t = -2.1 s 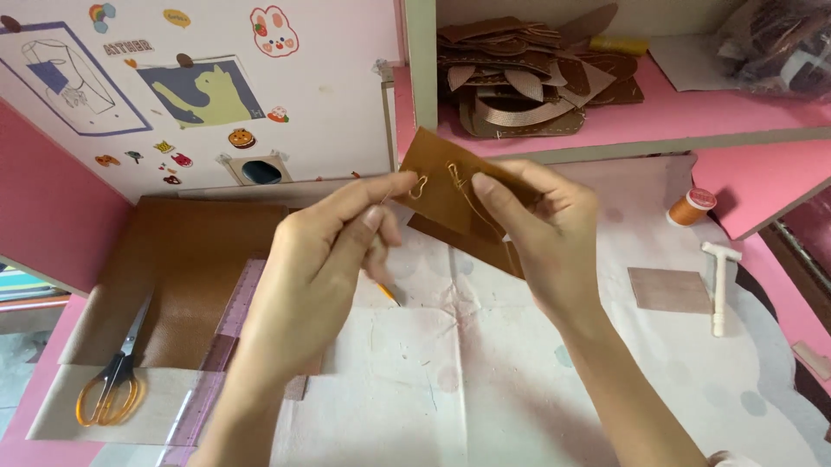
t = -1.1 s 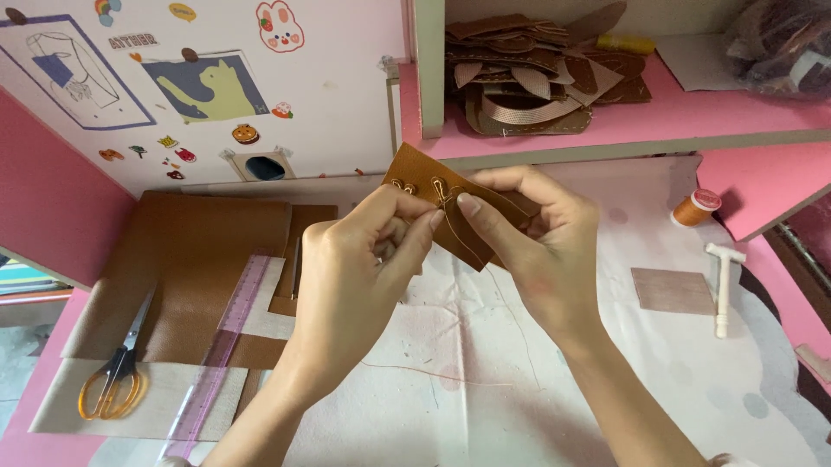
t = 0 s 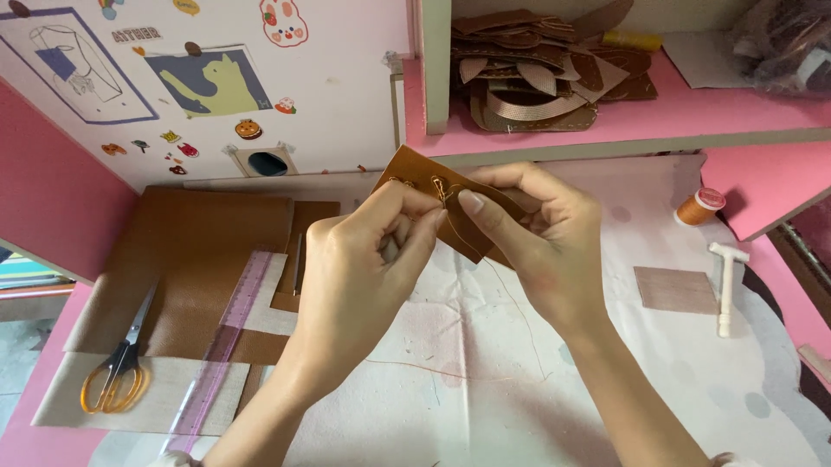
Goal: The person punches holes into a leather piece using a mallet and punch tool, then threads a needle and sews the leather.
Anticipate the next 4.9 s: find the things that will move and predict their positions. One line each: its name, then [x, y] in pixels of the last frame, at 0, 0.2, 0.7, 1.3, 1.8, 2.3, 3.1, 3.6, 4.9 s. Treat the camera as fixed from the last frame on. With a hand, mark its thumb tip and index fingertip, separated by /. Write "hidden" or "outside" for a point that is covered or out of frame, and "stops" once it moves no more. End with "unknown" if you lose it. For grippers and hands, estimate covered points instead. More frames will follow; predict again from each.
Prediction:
brown leather piece with stitched bunnies: [452, 205] [452, 205] [445, 216] [444, 204] [443, 210] [436, 232] [482, 220] [479, 219] [474, 223]
sewing needle with tan thread: [443, 205] [443, 204] [432, 206] [441, 208] [441, 219] [438, 199] [347, 159] [406, 163] [399, 170]
left hand: [436, 217]/[434, 227] [436, 215]/[433, 232] [428, 214]/[419, 238] [444, 212]/[428, 238] [412, 219]/[417, 216] [416, 192]/[420, 201] [316, 151]/[331, 149] [393, 166]/[406, 170] [388, 178]/[395, 172]
right hand: [464, 198]/[461, 187] [464, 200]/[462, 187] [449, 216]/[444, 200] [457, 203]/[455, 194] [463, 195]/[459, 189] [448, 212]/[446, 213] [493, 185]/[485, 175] [489, 190]/[475, 189] [490, 193]/[478, 201]

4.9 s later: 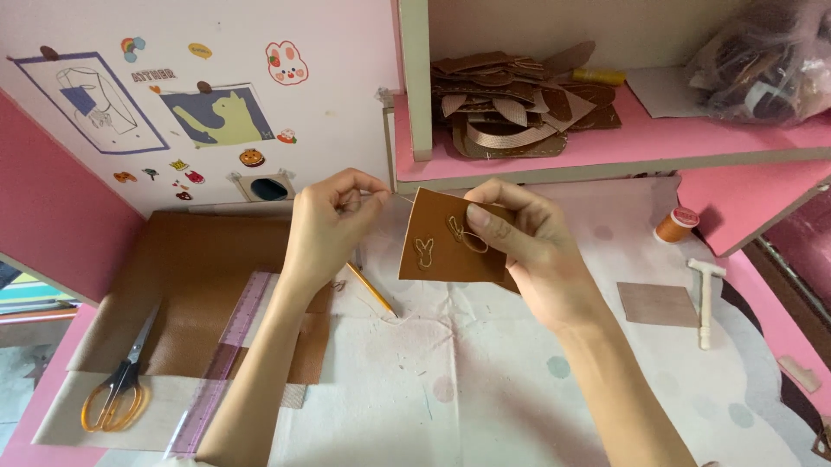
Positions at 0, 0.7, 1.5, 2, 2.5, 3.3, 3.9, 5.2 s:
brown leather piece with stitched bunnies: [454, 240] [467, 239] [510, 216] [505, 218] [477, 227] [471, 232] [461, 236] [500, 208]
sewing needle with tan thread: [390, 193] [357, 174] [462, 235] [460, 235] [445, 229] hidden hidden [463, 225]
left hand: [379, 201]/[386, 196] [337, 187]/[372, 162] [448, 249]/[454, 250] [441, 245]/[449, 254] [438, 234]/[448, 239] [422, 224]/[444, 228] [402, 231]/[428, 237] [430, 240]/[453, 237]
right hand: [467, 212]/[459, 220] [470, 214]/[459, 207] [486, 215]/[466, 211] [480, 209]/[464, 212] [480, 200]/[473, 197] [472, 210]/[489, 182] [481, 219]/[485, 189] [486, 218]/[463, 217]

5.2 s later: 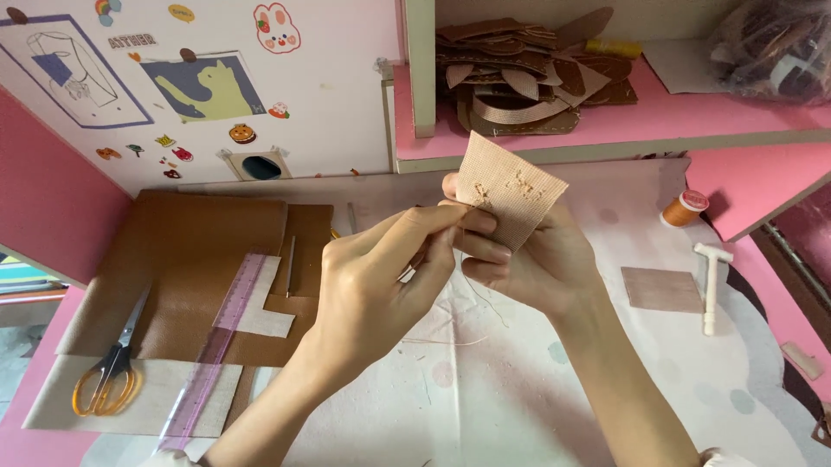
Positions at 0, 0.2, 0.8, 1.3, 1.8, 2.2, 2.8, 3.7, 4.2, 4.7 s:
brown leather piece with stitched bunnies: [509, 189] [508, 188] [502, 192] [469, 212] [453, 209] [458, 207] [535, 138] [513, 147] [521, 156] [463, 205]
sewing needle with tan thread: [470, 208] [469, 209] [463, 211] [460, 208] [456, 205] [453, 203] [398, 279] [523, 399] [466, 220] [429, 199]
left hand: [434, 223]/[459, 220] [433, 224]/[458, 219] [425, 229]/[454, 228] [413, 233]/[431, 228] [360, 186]/[384, 154] [442, 186]/[451, 193] [401, 282]/[407, 296] [497, 401]/[493, 417] [454, 235]/[466, 236] [439, 206]/[444, 202]
right hand: [494, 200]/[468, 199] [492, 198]/[470, 201] [482, 209]/[465, 201] [490, 199]/[497, 176] [465, 199]/[480, 168] [454, 202]/[449, 175] [544, 138]/[549, 128] [523, 148]/[530, 137] [519, 175]/[502, 153] [464, 194]/[440, 177]

